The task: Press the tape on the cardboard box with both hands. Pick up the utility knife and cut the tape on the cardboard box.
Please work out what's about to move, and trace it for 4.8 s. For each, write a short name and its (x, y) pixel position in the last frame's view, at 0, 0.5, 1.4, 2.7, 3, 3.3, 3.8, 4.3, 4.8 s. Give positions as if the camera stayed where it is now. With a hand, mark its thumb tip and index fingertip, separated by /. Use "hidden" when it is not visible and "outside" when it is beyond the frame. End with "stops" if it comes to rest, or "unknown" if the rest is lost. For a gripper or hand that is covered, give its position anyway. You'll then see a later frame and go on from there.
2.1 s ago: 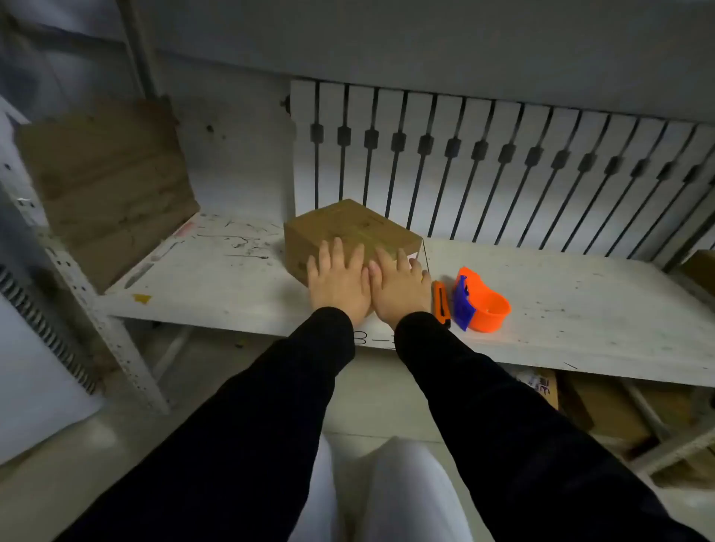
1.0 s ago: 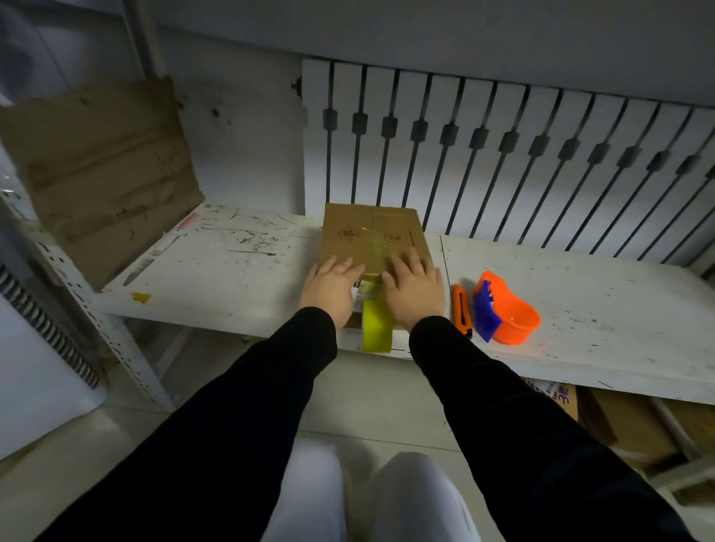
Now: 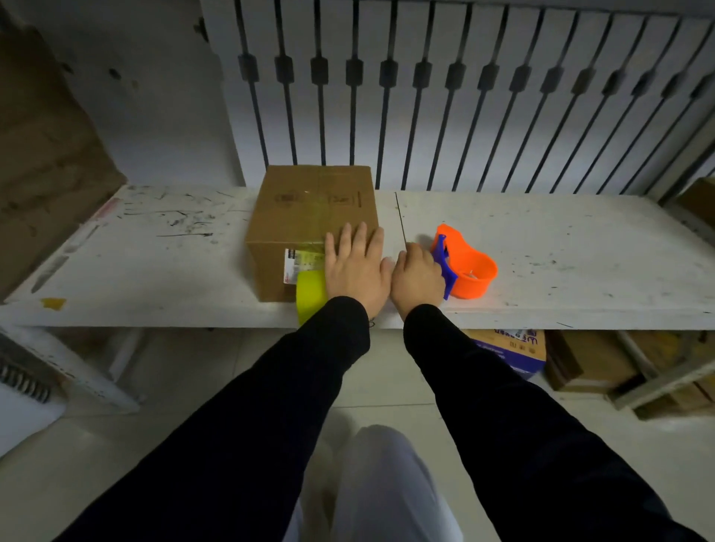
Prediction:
orange utility knife: (414, 266) (414, 262) (402, 253) (340, 252) (344, 254) (324, 241) (326, 239) (342, 250) (336, 256)
left hand: (387, 253)/(378, 222) (378, 264)/(376, 222) (348, 269)/(318, 231) (318, 280)/(301, 274) (316, 272)/(312, 269) (313, 265)/(312, 270) (312, 267)/(313, 269) (295, 268)/(301, 266) (295, 268)/(300, 266)
right hand: (403, 252)/(409, 246) (408, 275)/(416, 260) (384, 262)/(392, 247) (354, 255)/(355, 248) (353, 254)/(361, 246) (332, 245)/(339, 245) (339, 243)/(339, 241) (362, 249)/(344, 239) (362, 255)/(346, 240)

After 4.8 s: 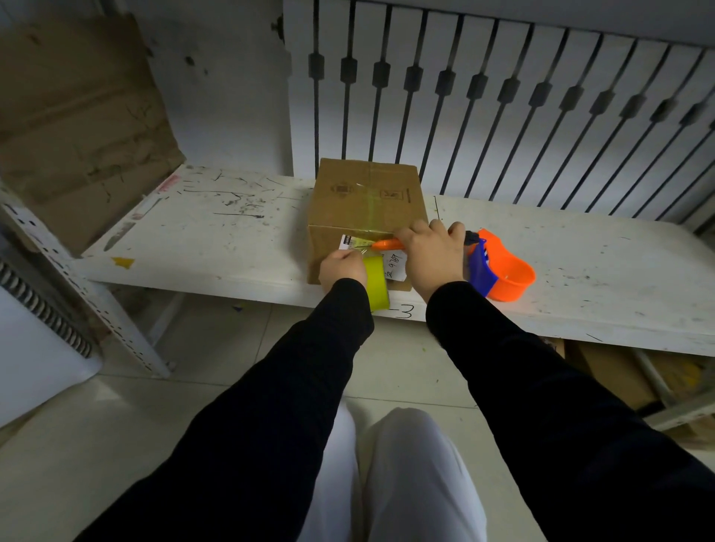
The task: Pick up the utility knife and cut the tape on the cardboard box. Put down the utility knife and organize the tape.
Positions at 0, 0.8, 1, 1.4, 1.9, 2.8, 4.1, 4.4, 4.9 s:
yellow tape roll: (375, 282) (423, 303) (454, 292) (471, 269) (438, 263) (442, 275) stops
orange utility knife: (393, 244) (470, 252) (477, 269) (471, 277) (474, 275) hidden (483, 294) stops
left hand: (352, 251)/(354, 252) (416, 263)/(417, 267) (466, 277)/(453, 261) (474, 276)/(474, 251) (451, 281)/(464, 253) (441, 244)/(456, 212) (353, 251)/(352, 207) (328, 249)/(329, 207) (363, 241)/(366, 189)
right hand: (416, 246)/(401, 231) (464, 265)/(458, 260) (477, 288)/(479, 272) (474, 284)/(461, 273) (476, 278)/(474, 274) (458, 246)/(454, 228) (363, 238)/(383, 215) (352, 240)/(363, 215) (378, 245)/(384, 201)

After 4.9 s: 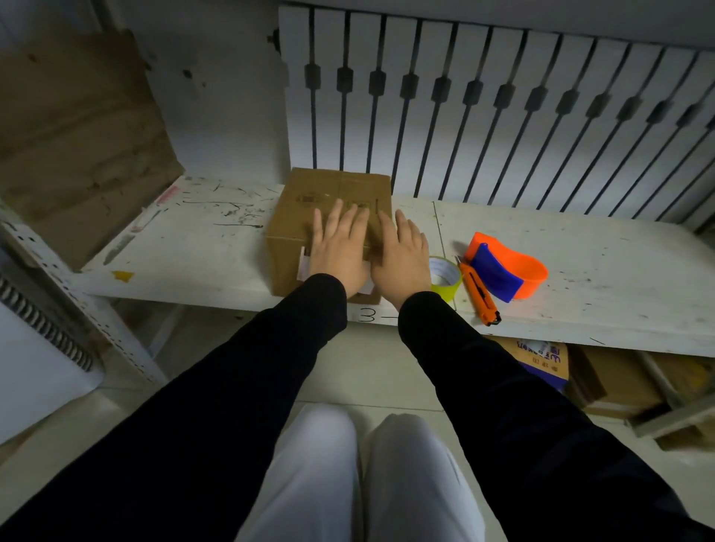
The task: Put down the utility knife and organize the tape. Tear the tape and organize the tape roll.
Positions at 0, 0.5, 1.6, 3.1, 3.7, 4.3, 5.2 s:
yellow tape roll: (444, 279) hidden (445, 271) (445, 308) (438, 307) (449, 309) (462, 310)
left hand: (362, 250)/(363, 198) (449, 262)/(458, 230) (434, 280)/(437, 257) (446, 265)/(449, 265) (427, 251)/(438, 264) (438, 250)/(442, 259) (454, 256)/(454, 269)
right hand: (376, 254)/(382, 210) (451, 262)/(451, 248) (456, 271)/(452, 257) (454, 246)/(444, 244) (447, 259)/(462, 242) (459, 265)/(495, 270) (481, 262)/(470, 249)

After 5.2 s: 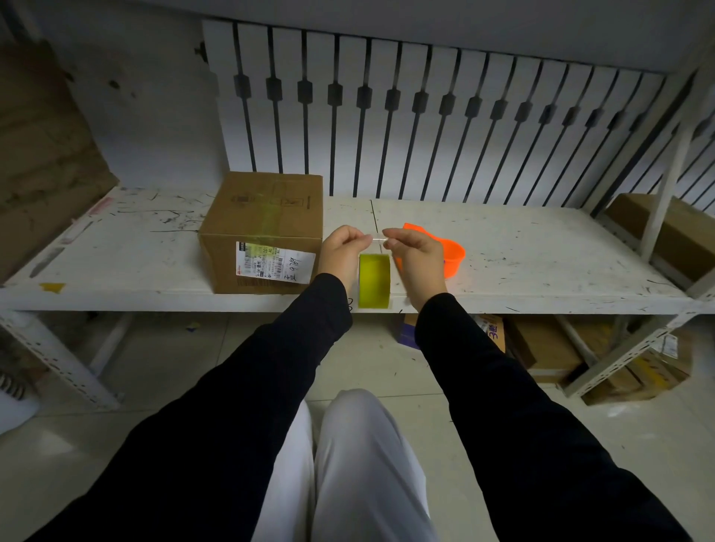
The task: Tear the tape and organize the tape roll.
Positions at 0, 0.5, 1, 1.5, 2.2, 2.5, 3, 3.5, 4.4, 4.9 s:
yellow tape roll: (374, 280) (369, 281) (366, 279) (372, 283) (369, 288) (379, 295) (382, 286) (390, 270) (444, 254) (484, 239)
orange and blue tape dispenser: (447, 253) (447, 253) (447, 253) (447, 253) (447, 253) (447, 253) (447, 253) (447, 253) (447, 253) (433, 243)
left hand: (369, 237)/(366, 246) (367, 237)/(366, 245) (367, 234)/(364, 236) (377, 240)/(379, 245) (381, 243)/(374, 247) (370, 237)/(367, 245) (391, 276)/(384, 274) (391, 274)/(386, 261) (422, 263)/(434, 229) (449, 267)/(447, 241)
right hand: (393, 241)/(385, 231) (382, 242)/(381, 236) (378, 237)/(377, 238) (384, 241)/(379, 247) (382, 246)/(381, 253) (392, 240)/(391, 246) (404, 249)/(403, 256) (411, 257)/(408, 258) (439, 256)/(440, 254) (472, 252)/(473, 252)

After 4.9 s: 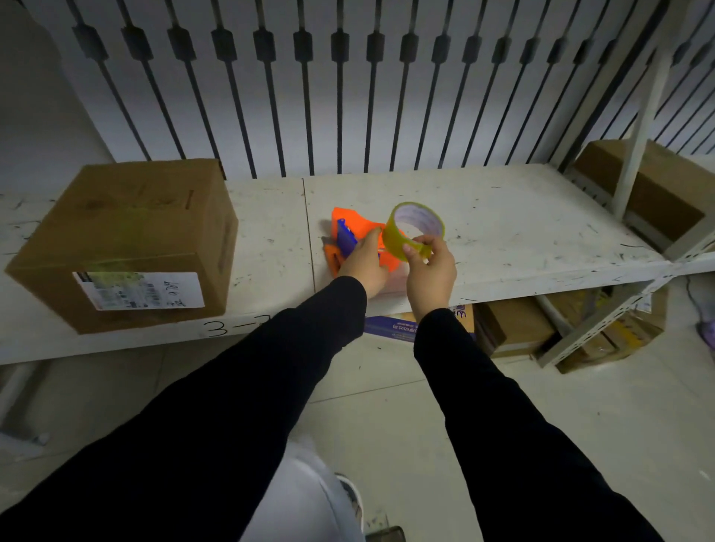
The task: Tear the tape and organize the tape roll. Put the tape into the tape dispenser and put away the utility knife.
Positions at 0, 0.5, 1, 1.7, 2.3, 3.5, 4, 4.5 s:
yellow tape roll: (413, 230) (406, 247) (388, 256) (383, 258) (376, 270) stops
orange utility knife: (334, 258) (334, 258) (334, 258) (278, 285) (209, 314) (166, 319) (186, 329) (207, 308)
orange and blue tape dispenser: (360, 236) (346, 246) (338, 250) (331, 256) stops
left hand: (383, 263)/(380, 230) (345, 266)/(354, 255) (345, 276)/(332, 240) (310, 306)/(296, 298) (251, 280)/(286, 293) (261, 269)/(281, 284) (276, 291)/(296, 285) (272, 307)/(283, 289)
right hand: (407, 244)/(409, 242) (400, 259)/(403, 257) (387, 276)/(400, 257) (357, 270)/(371, 258) (276, 270)/(278, 301) (270, 273)/(250, 283) (282, 279)/(273, 287) (277, 298)/(261, 296)

